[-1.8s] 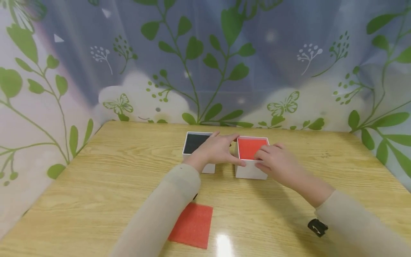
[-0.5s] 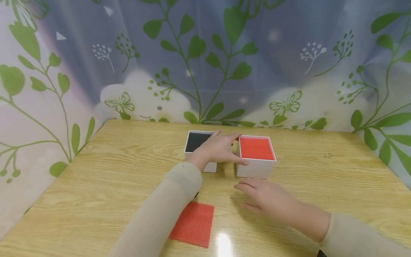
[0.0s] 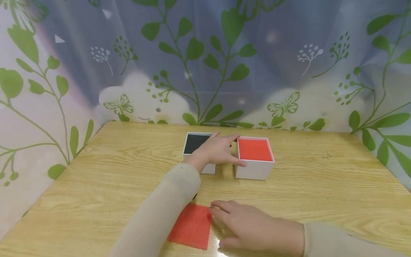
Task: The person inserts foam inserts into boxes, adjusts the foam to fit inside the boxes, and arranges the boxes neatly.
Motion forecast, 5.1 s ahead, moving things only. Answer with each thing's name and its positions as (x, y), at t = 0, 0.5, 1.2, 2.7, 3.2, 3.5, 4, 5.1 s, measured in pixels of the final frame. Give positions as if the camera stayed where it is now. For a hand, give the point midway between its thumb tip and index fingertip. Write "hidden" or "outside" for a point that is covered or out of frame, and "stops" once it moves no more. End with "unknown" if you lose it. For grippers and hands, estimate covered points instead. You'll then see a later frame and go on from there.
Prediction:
red square foam insert: (191, 226) (191, 226) (190, 227) (238, 220) (250, 213) (255, 207) (261, 199) (259, 170)
right hand: (213, 221) (196, 228) (195, 229) (231, 216) (243, 210) (248, 204) (254, 197) (254, 172)

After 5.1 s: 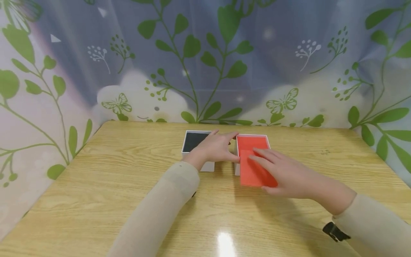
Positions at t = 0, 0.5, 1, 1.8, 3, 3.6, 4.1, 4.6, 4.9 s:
red square foam insert: (258, 168) (257, 161) (255, 156) (254, 151) (254, 148) stops
right hand: (252, 170) (255, 168) (253, 163) (253, 161) (250, 157) (247, 156) (240, 155) stops

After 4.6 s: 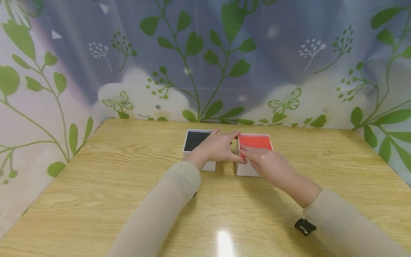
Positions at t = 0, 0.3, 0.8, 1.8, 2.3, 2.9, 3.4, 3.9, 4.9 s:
right hand: (243, 154) (244, 154) (246, 161) (263, 160) (267, 159) (263, 158) (259, 155) (255, 158) (259, 161)

